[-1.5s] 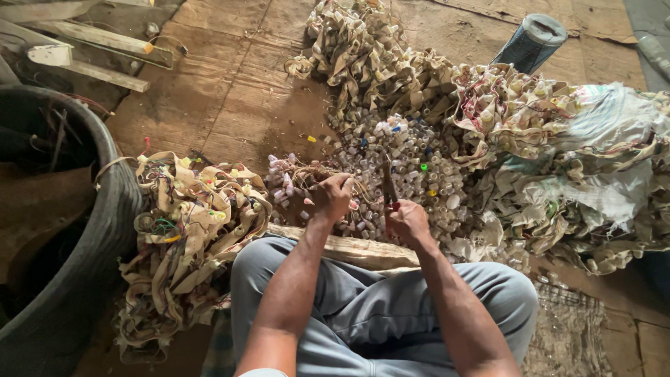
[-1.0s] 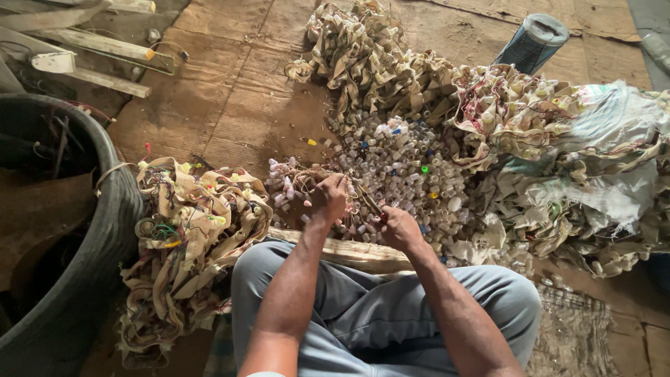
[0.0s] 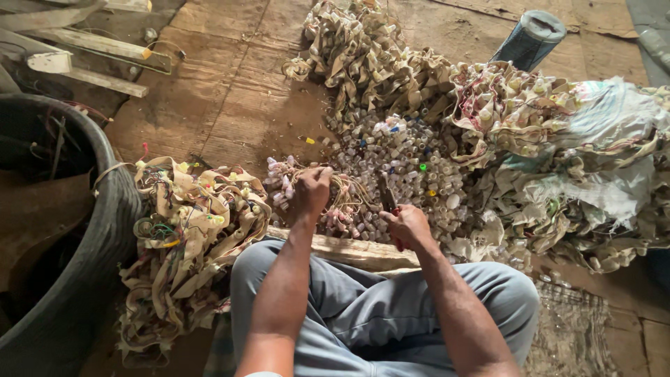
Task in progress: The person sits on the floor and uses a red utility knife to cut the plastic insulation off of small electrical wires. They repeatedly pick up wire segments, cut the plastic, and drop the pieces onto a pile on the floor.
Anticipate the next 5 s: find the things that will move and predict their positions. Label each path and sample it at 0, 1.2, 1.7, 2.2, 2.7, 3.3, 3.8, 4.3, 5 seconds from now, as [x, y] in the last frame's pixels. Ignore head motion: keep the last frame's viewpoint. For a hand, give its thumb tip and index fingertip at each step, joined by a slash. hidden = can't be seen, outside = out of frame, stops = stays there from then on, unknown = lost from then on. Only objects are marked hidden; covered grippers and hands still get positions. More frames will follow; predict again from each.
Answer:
red-handled cutting tool: [390, 206] [396, 242] stops
left hand: [328, 170]/[328, 172] [341, 192]/[350, 185] [324, 191]/[331, 187] [332, 193]/[335, 192] [328, 186]/[335, 184] [350, 184]/[352, 177] [340, 200]/[345, 199] [340, 195]/[342, 196] [346, 191]/[344, 193]
right hand: [383, 213]/[390, 224] [361, 198]/[358, 189] [388, 180]/[387, 186] [353, 232]/[350, 229] [361, 202]/[362, 200] [356, 189]/[352, 185] [362, 195]/[356, 191] [362, 191]/[357, 190] [364, 188]/[361, 187]

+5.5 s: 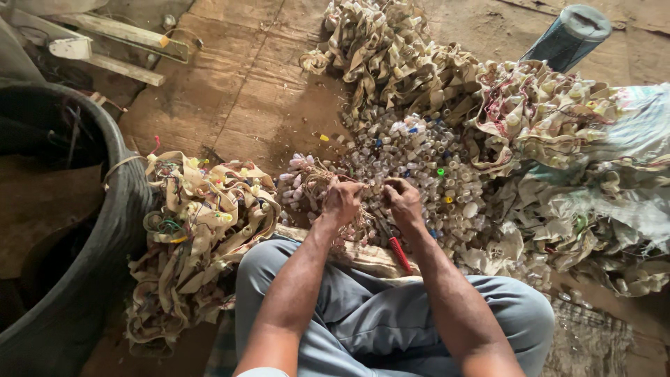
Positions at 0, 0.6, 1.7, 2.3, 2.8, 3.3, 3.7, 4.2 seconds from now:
red-handled cutting tool: [395, 244] [391, 233] [380, 217] [381, 215] [404, 210] [405, 221] [415, 245] [447, 242]
bundle of thin wires with pink bulbs: [325, 199] [324, 194] [326, 196] [326, 195] [328, 196] [320, 193] [327, 186] [339, 194]
left hand: [359, 191]/[364, 190] [363, 189]/[363, 189] [350, 186]/[359, 174] [352, 185]/[357, 168] [348, 173]/[347, 157] [346, 207]/[330, 178] [317, 183]/[315, 161] [312, 187]/[329, 159]
right hand: [387, 185]/[382, 183] [394, 243]/[407, 244] [385, 237]/[384, 228] [378, 229]/[383, 226] [392, 213]/[398, 228] [399, 228]/[405, 234] [394, 212]/[406, 203] [369, 220]/[375, 191]

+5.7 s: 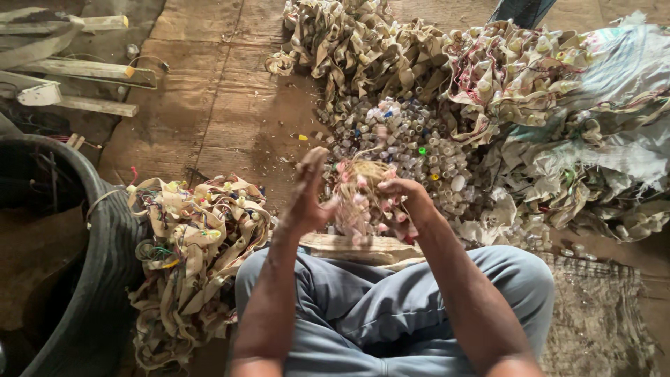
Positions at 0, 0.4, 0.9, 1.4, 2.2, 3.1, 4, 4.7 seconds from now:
bundle of thin wires with pink bulbs: [362, 195] [350, 185] [319, 176] [320, 190] [336, 196] [327, 196] stops
left hand: [335, 196]/[322, 153] [347, 205]/[347, 180] [303, 169]/[307, 151] [305, 182]/[286, 143] [305, 170]/[318, 143] [362, 191]/[363, 185] [356, 190]/[358, 183] [355, 192]/[358, 185]
right hand: [386, 186]/[382, 195] [430, 148]/[403, 149] [363, 226]/[366, 220] [370, 233]/[368, 214] [370, 176]/[366, 180] [370, 180]/[371, 193] [385, 175]/[388, 162] [371, 180]/[366, 185]

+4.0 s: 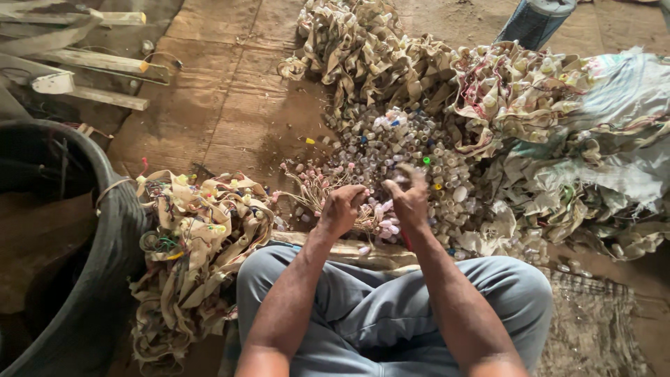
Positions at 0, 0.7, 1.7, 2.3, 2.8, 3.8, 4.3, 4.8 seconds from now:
red-handled cutting tool: [406, 237] hidden [387, 188] [365, 210] [359, 202] [403, 198] [413, 204] [425, 211]
bundle of thin wires with pink bulbs: [335, 199] [334, 202] [332, 201] [327, 202] [327, 202] [335, 205] [353, 189] [346, 192]
left hand: [362, 196]/[365, 189] [361, 197]/[365, 191] [336, 173]/[335, 170] [333, 176]/[333, 169] [334, 176]/[335, 168] [349, 215]/[349, 213] [331, 189]/[337, 174] [327, 184]/[337, 164]
right hand: [392, 182]/[395, 170] [377, 187]/[372, 191] [397, 199]/[394, 206] [373, 225]/[371, 225] [364, 217]/[374, 212] [398, 204]/[403, 212] [391, 185]/[393, 171] [378, 219]/[375, 206]

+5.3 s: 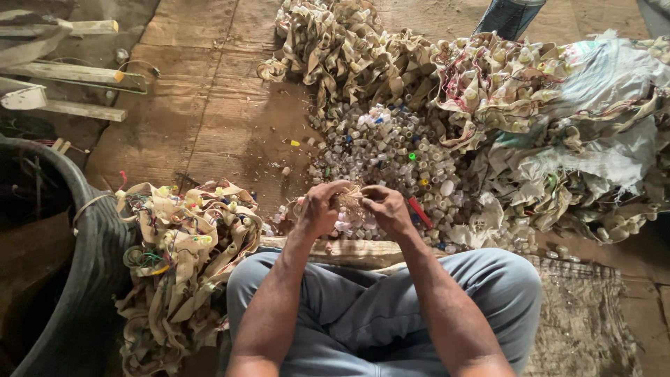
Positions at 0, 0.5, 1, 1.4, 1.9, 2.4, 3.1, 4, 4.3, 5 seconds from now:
red-handled cutting tool: [417, 207] [417, 207] [417, 207] [417, 207] [417, 207] [400, 209] [372, 202] [355, 210] [364, 215] [375, 224]
bundle of thin wires with pink bulbs: [349, 207] [346, 210] [339, 211] [329, 213] [331, 214] [325, 214] [323, 212] stops
left hand: [336, 195]/[348, 183] [339, 185]/[338, 191] [348, 202]/[348, 185] [351, 202]/[355, 193] [359, 203]/[359, 199] [339, 187]/[343, 185] [326, 177]/[329, 176] [327, 184]/[334, 181] [326, 182]/[331, 181] [324, 193]/[327, 195]
right hand: [362, 200]/[359, 192] [368, 191]/[366, 184] [372, 190]/[368, 183] [368, 193]/[364, 186] [375, 184]/[374, 178] [405, 207]/[415, 193] [376, 216]/[374, 221] [355, 226]/[359, 221] [355, 210]/[359, 224] [369, 218]/[378, 213]

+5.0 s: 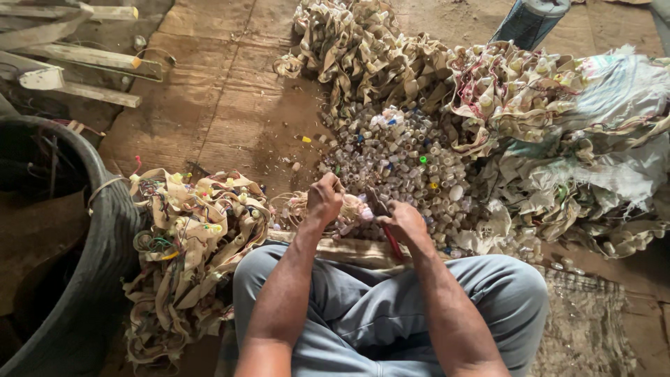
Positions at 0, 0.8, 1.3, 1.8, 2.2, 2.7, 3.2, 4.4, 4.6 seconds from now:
red-handled cutting tool: [385, 222] [390, 231] [394, 237] [394, 237] [394, 237] [387, 216] [365, 207] [379, 199] [387, 202]
left hand: [336, 188]/[338, 191] [354, 194]/[355, 199] [350, 197]/[352, 198] [351, 194]/[349, 197] [360, 195]/[362, 193] [349, 186]/[348, 185] [335, 175]/[338, 179] [339, 178]/[340, 178] [334, 173]/[336, 174]
right hand: [379, 216]/[387, 212] [368, 195]/[365, 189] [378, 193]/[377, 185] [378, 188]/[374, 192] [378, 187]/[374, 192] [387, 229]/[397, 220] [371, 227]/[372, 230] [369, 207]/[370, 216] [381, 210]/[387, 212]

